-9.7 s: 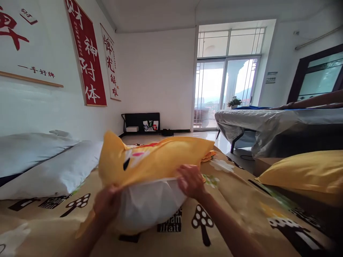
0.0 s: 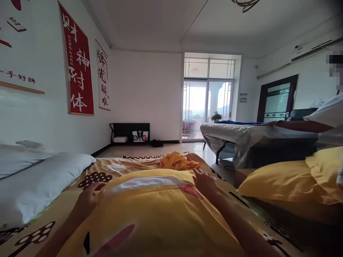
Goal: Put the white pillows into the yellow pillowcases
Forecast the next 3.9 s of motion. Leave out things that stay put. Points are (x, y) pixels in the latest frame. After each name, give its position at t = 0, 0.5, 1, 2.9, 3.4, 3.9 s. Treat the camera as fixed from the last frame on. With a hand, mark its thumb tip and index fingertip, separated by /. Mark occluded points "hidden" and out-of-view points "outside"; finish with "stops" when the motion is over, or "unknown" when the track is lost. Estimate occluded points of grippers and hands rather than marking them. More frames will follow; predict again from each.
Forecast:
white pillow: (146, 183) (146, 183) (141, 171) (143, 162) (146, 169) (145, 184)
yellow pillowcase with rabbit print: (153, 218) (156, 215) (150, 209) (145, 202) (148, 209) (148, 223)
left hand: (107, 189)/(106, 188) (123, 190)/(121, 200) (113, 172)/(103, 185) (104, 158)/(104, 161) (110, 164)/(110, 169) unknown
right hand: (193, 177)/(192, 174) (172, 182)/(174, 188) (174, 166)/(181, 172) (180, 161)/(182, 158) (179, 171)/(182, 169) (175, 179)/(174, 178)

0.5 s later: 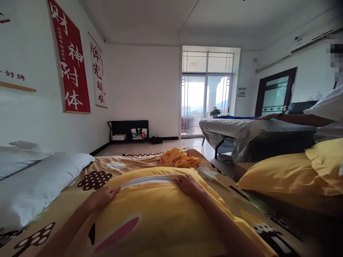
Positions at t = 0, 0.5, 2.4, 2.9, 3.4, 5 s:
white pillow: (147, 181) (141, 169) (144, 160) (147, 167) (146, 182) (151, 183)
yellow pillowcase with rabbit print: (158, 213) (152, 208) (147, 200) (150, 207) (150, 220) (158, 225)
left hand: (123, 189)/(122, 199) (112, 172)/(103, 185) (102, 157)/(102, 160) (109, 164)/(110, 168) unknown
right hand: (174, 179)/(176, 185) (175, 163)/(183, 168) (181, 158)/(183, 154) (180, 167)/(183, 165) (177, 176)/(176, 175) (169, 189)/(171, 186)

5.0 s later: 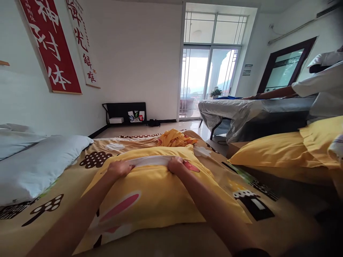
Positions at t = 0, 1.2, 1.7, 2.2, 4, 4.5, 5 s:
white pillow: (149, 161) (148, 166) (149, 165) (149, 164) (145, 153) (154, 159) (152, 156)
yellow pillowcase with rabbit print: (155, 194) (154, 196) (157, 194) (153, 193) (150, 183) (156, 176) (153, 169)
left hand: (136, 164)/(130, 168) (124, 173)/(122, 180) (123, 177)/(123, 180) (120, 174)/(121, 177) (98, 156)/(101, 153) (122, 167)/(124, 167) (115, 164)/(115, 166)
right hand: (166, 166)/(168, 163) (173, 172)/(170, 172) (179, 171)/(177, 169) (179, 171)/(176, 166) unknown

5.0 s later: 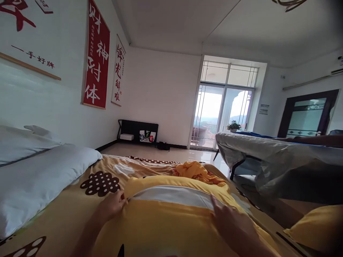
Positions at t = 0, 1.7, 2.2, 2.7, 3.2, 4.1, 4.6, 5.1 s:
white pillow: (174, 196) (213, 219) (213, 218) (207, 212) (202, 211) (195, 206) (195, 206) (200, 208)
yellow pillowcase with rabbit print: (174, 220) (193, 194) (198, 193) (195, 203) (189, 220) (185, 223) (187, 227) (187, 228)
left hand: (124, 198)/(124, 201) (137, 194)/(137, 215) (141, 194)/(140, 209) (142, 217)/(149, 217) (127, 209)/(126, 219) (126, 212)/(119, 213) (122, 216)/(118, 214) (118, 215)/(112, 215)

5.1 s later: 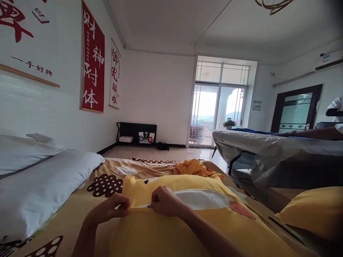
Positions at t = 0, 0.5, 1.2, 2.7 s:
white pillow: (201, 200) (200, 196) (209, 200) outside
yellow pillowcase with rabbit print: (190, 218) (190, 217) (185, 222) (202, 236)
left hand: (130, 211)/(123, 212) (148, 204)/(152, 204) (145, 210)/(140, 217) unknown
right hand: (156, 206)/(152, 209) (156, 198)/(155, 203) (167, 205)/(167, 208) outside

